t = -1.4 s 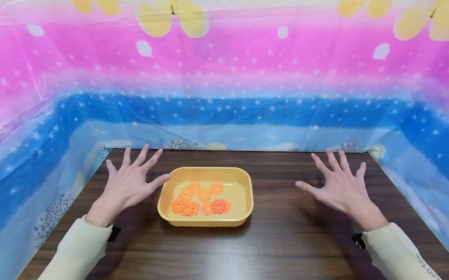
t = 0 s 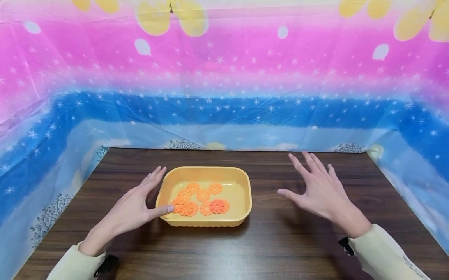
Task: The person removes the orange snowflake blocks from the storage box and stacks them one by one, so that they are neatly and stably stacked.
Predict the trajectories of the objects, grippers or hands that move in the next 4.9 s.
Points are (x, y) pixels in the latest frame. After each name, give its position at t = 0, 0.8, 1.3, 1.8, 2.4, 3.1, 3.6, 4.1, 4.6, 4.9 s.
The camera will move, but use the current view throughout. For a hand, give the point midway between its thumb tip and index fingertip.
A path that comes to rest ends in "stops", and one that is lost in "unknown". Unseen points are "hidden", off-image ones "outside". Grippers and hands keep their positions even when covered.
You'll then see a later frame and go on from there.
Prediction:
right hand: (277, 170) (238, 174) (219, 180) (212, 192) (211, 198) (213, 203) (208, 200) stops

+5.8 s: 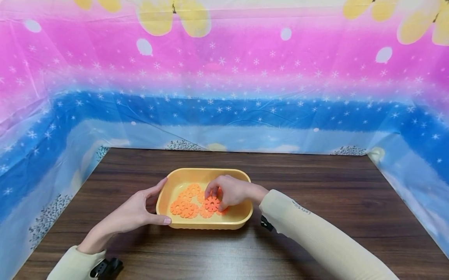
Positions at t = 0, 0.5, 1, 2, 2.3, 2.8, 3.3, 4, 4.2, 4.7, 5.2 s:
orange snowflake block: (212, 204) (210, 201) (212, 195) (251, 177) (261, 177) (277, 181) (282, 187) (281, 191) stops
right hand: (210, 202) (208, 198) (208, 194) (245, 176) (255, 176) (271, 180) (275, 185) stops

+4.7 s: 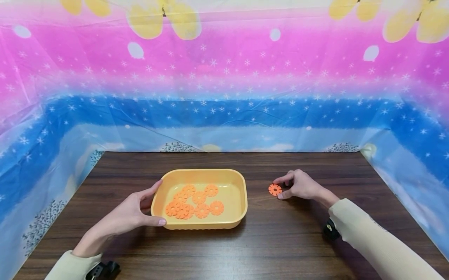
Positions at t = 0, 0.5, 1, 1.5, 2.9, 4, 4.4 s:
right hand: (269, 187) (270, 187) (270, 186) (271, 175) (218, 187) (211, 201) (212, 205)

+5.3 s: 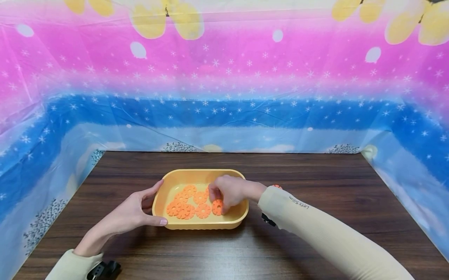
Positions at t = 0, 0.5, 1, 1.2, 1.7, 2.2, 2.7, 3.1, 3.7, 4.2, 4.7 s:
orange snowflake block: (218, 207) (218, 205) (219, 206) (218, 206) (217, 205) (215, 204) (212, 198) (216, 192) (237, 181) (257, 180) (270, 184)
right hand: (215, 204) (215, 203) (216, 203) (215, 204) (213, 204) (212, 202) (209, 197) (212, 191) (232, 180) (250, 179) (264, 183)

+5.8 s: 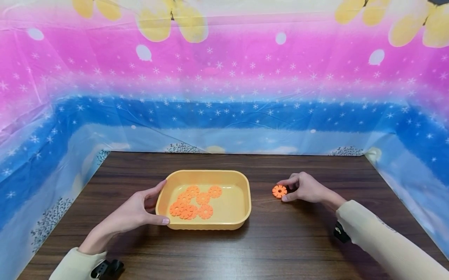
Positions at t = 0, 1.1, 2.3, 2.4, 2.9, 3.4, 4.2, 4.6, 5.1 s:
right hand: (273, 188) (272, 189) (272, 189) (272, 189) (272, 189) (266, 181) (220, 189) (208, 199) (204, 206)

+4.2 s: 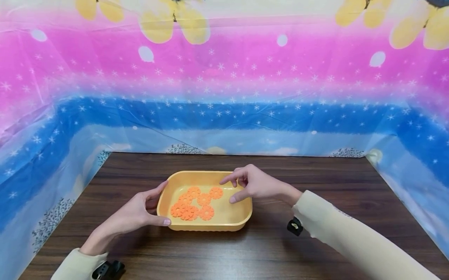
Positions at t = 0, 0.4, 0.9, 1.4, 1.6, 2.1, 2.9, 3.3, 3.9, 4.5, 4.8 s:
orange snowflake block: (206, 212) (206, 212) (206, 212) (206, 212) (206, 212) (207, 212) (209, 209) (208, 208) (206, 207) (204, 198) (206, 194)
right hand: (221, 190) (209, 199) (205, 206) (204, 209) (204, 209) (205, 209) (207, 206) (205, 207) (204, 206) (202, 196) (203, 192)

